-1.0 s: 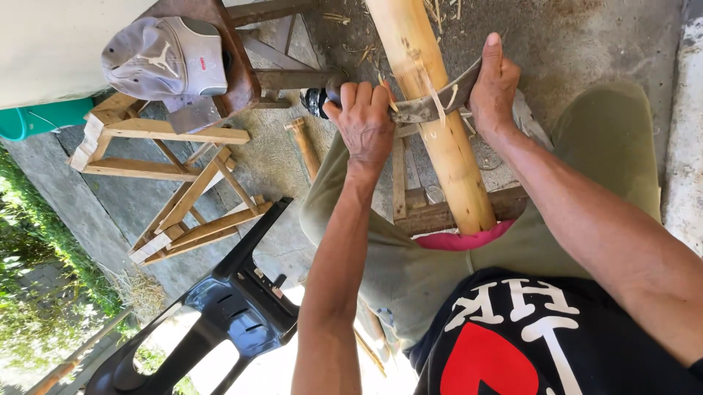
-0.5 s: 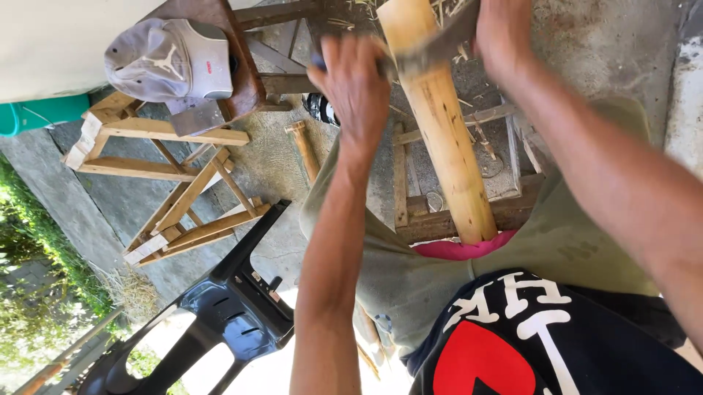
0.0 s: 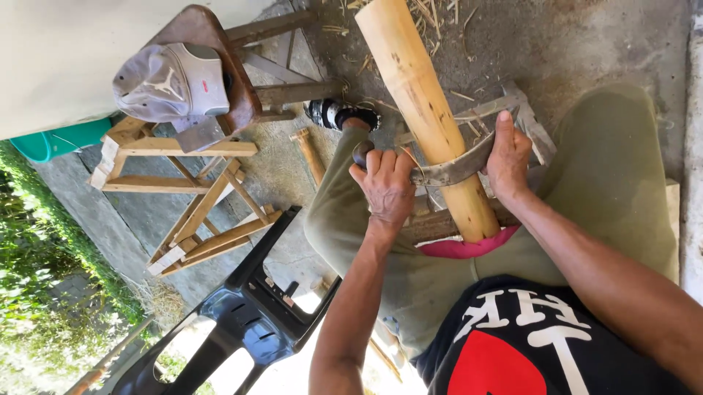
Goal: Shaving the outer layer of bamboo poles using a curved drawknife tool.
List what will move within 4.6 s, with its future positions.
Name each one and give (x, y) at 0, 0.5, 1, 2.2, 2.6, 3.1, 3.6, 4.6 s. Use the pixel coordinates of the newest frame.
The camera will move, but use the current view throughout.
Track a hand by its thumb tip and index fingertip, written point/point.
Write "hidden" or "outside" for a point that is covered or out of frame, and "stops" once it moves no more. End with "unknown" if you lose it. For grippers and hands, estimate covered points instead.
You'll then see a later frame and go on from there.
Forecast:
curved steel drawknife: (448, 172) (417, 86) (436, 157) (424, 162) (411, 126) (401, 101) (411, 124) (388, 82)
left hand: (402, 161)/(407, 157) (361, 63)/(368, 74) (396, 139)/(391, 156) (376, 148)/(374, 165) (362, 116)/(361, 131) (352, 98)/(351, 117) (355, 114)/(356, 130) (337, 89)/(338, 96)
right hand: (504, 110)/(492, 141) (481, 9)/(460, 46) (490, 84)/(488, 115) (484, 92)/(481, 122) (467, 36)/(465, 72) (455, 15)/(454, 54) (469, 39)/(470, 73) outside/(454, 30)

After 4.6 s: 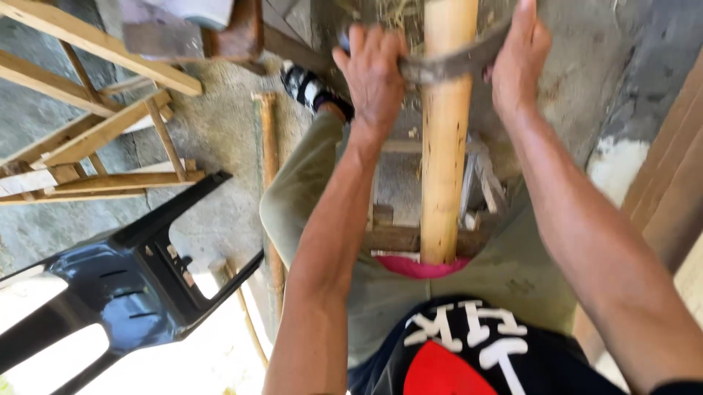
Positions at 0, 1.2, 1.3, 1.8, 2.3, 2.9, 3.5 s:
curved steel drawknife: (442, 68) (448, 79) (446, 96) (448, 37) (455, 42) (460, 79) (466, 91)
left hand: (397, 52)/(399, 58) (407, 48)/(401, 63) (407, 63)/(402, 77) (404, 11)/(401, 20) (405, 18)/(410, 20) (428, 45)/(423, 55) (435, 57)/(432, 65)
right hand: (529, 15)/(506, 50) (530, 20)/(507, 51) (527, 33)/(504, 63) outside/(508, 9) outside/(510, 17) (534, 30)/(505, 57) (531, 50)/(507, 75)

